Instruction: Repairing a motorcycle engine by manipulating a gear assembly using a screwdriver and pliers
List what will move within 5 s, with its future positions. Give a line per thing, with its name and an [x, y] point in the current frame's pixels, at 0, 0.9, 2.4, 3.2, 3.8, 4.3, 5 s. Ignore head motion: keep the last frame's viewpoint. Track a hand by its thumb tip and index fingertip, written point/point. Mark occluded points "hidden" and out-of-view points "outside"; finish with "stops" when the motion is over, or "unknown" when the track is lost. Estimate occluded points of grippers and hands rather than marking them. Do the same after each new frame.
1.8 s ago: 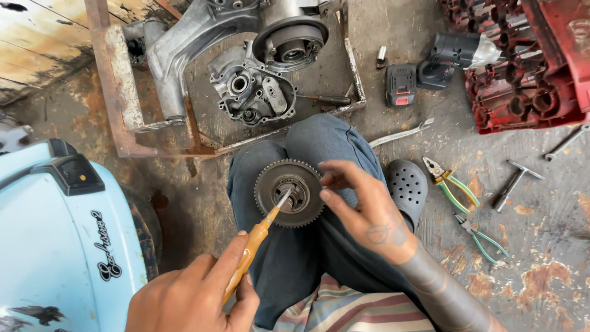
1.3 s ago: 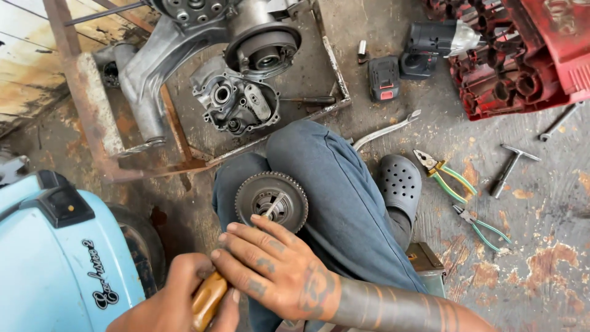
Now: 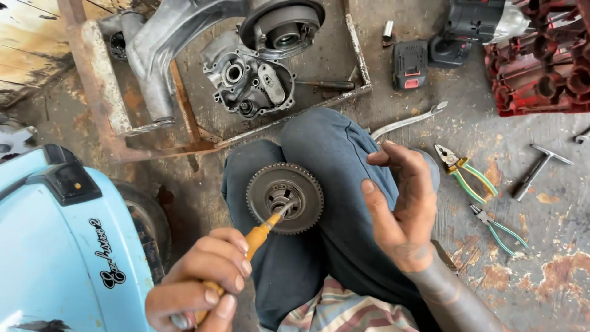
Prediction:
round toothed steel gear assembly with shaft: [284, 198] [284, 198] [284, 198] [284, 198] [284, 198] [284, 198] [300, 192]
screwdriver with amber handle: [245, 251] [265, 244] [290, 251] [294, 252] [288, 250] [296, 252] [300, 246]
left hand: [234, 298]/[206, 296] [272, 298]/[246, 310] [297, 319]/[297, 325] [304, 327]/[306, 328] [290, 294]/[288, 280] [283, 285]/[276, 250] [289, 278]/[282, 247]
right hand: [367, 187]/[387, 147] [357, 200]/[368, 159] [297, 245]/[282, 248] [300, 246]/[284, 252] [295, 239]/[283, 245] [323, 246]/[308, 248] [332, 194]/[333, 173]

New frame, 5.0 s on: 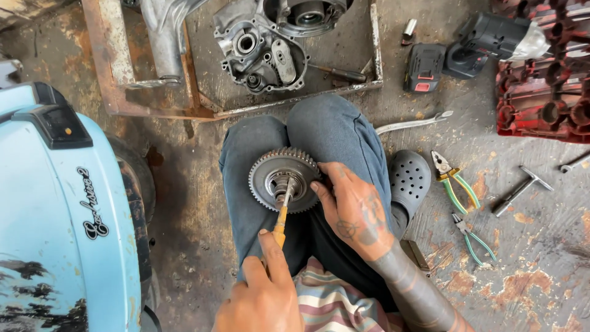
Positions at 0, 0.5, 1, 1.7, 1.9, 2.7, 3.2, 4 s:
round toothed steel gear assembly with shaft: [286, 181] [288, 179] [287, 180] [286, 183] [288, 188] [270, 185] [270, 185] [288, 191]
screwdriver with amber handle: [277, 234] [276, 236] [274, 237] [271, 239] [264, 238] [310, 239] [386, 221] [349, 239]
left hand: [262, 264]/[260, 232] [266, 266]/[260, 235] [265, 266]/[258, 235] [264, 267]/[254, 232] [254, 269]/[247, 232] [293, 293]/[281, 260] [242, 194]/[229, 146] [288, 221]/[277, 167]
right hand: [318, 188]/[322, 167] [319, 188]/[325, 166] [319, 190]/[325, 169] [321, 190]/[325, 171] [323, 190]/[326, 170] [298, 280]/[299, 224] [380, 245]/[377, 208] [351, 277]/[351, 225]

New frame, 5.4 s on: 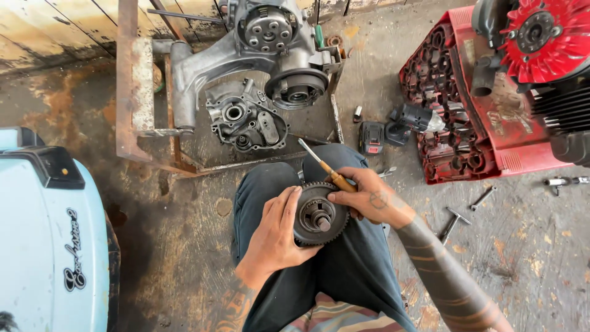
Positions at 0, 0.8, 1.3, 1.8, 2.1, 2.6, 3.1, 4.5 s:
round toothed steel gear assembly with shaft: [317, 214] [320, 207] [321, 206] [319, 204] [319, 204] [321, 204] [320, 203] [328, 196]
screwdriver with amber handle: [334, 175] [362, 202] [359, 219] [349, 212] [348, 215] [351, 220] [355, 227] [418, 208]
left hand: [322, 241]/[300, 187] [315, 248]/[295, 179] [313, 241]/[303, 178] [314, 239]/[301, 177] [313, 240]/[302, 178] [312, 239]/[303, 177] [308, 235]/[305, 175] [321, 237]/[312, 200]
right hand: [331, 198]/[330, 184] [392, 246]/[378, 206] [405, 257]/[371, 217] [394, 248]/[364, 211] [390, 258]/[365, 216] [404, 288]/[362, 214] [389, 278]/[361, 228] [420, 237]/[420, 206]

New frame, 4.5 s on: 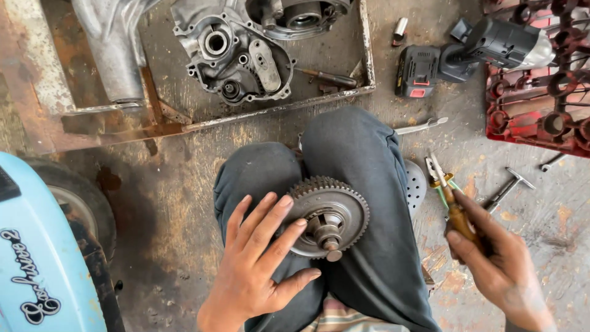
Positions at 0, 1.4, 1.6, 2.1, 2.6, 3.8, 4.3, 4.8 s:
round toothed steel gear assembly with shaft: [326, 218] [300, 220] [311, 227] [305, 224] [305, 224] [305, 224] [314, 213] [311, 236]
screwdriver with amber handle: [454, 210] [414, 239] stops
green-handled bent-nose circlip pliers: hidden [441, 227] [462, 223] [341, 254] [329, 246] [391, 177] [456, 206] [483, 214]
left hand: [319, 269]/[304, 221] [279, 253]/[276, 216] [277, 264]/[271, 238] outside/[329, 281] [309, 330]/[306, 280] [351, 250]/[288, 188] [319, 231]/[318, 167] [264, 250]/[346, 234]
right hand: [453, 241]/[456, 198] [435, 236]/[443, 230] [462, 231]/[455, 224] [357, 291]/[359, 255] [360, 290]/[341, 247] [399, 203]/[375, 173] [454, 235]/[444, 204] [472, 244]/[469, 208]

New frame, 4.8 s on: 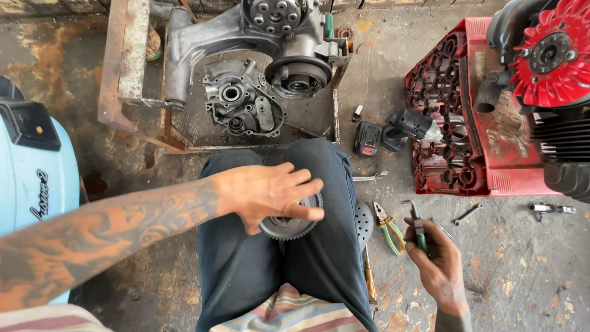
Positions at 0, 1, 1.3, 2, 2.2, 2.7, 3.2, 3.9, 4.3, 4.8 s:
green-handled bent-nose circlip pliers: [418, 228] [352, 197] [343, 191] [341, 211] [335, 223] [332, 239] [355, 208] [328, 184] [325, 166] [333, 175]
left hand: [247, 227]/[315, 211] [275, 217]/[273, 158] [343, 267]/[346, 240] [350, 270]/[349, 253] [325, 270]/[328, 264] [338, 283]/[332, 264] [245, 230]/[253, 216] [316, 143]/[327, 150] [337, 135]/[351, 141] [343, 143]/[348, 147]
right hand: [409, 250]/[408, 221] [362, 201]/[345, 181] [358, 196]/[341, 177] [352, 228]/[343, 220] [343, 241]/[335, 238] [339, 247]/[329, 237] [347, 241]/[365, 193] [345, 179]/[323, 164] [337, 164]/[331, 159] [354, 177]/[340, 166]

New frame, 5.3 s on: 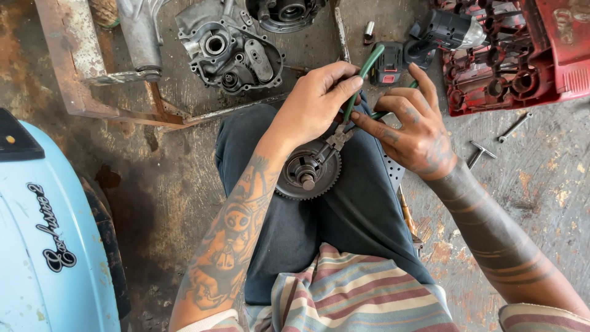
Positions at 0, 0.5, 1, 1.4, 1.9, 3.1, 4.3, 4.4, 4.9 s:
green-handled bent-nose circlip pliers: [348, 127] [347, 130] [346, 131] [349, 133] [355, 127] [354, 127] [451, 212] [444, 212] [467, 207]
left hand: [356, 83]/[361, 85] [363, 90]/[366, 86] [362, 90]/[363, 90] [361, 92]/[363, 90] [370, 97]/[368, 95] [372, 98]/[364, 99] [296, 207]/[309, 139] [296, 208]/[312, 145] [300, 195]/[307, 154]
right hand: [372, 123]/[357, 116] [368, 124]/[360, 118] [371, 121]/[364, 115] [362, 131]/[362, 122] [360, 133]/[364, 127] [355, 133]/[365, 127] [446, 211]/[444, 214] [437, 220]/[444, 217] [434, 198]/[449, 188]

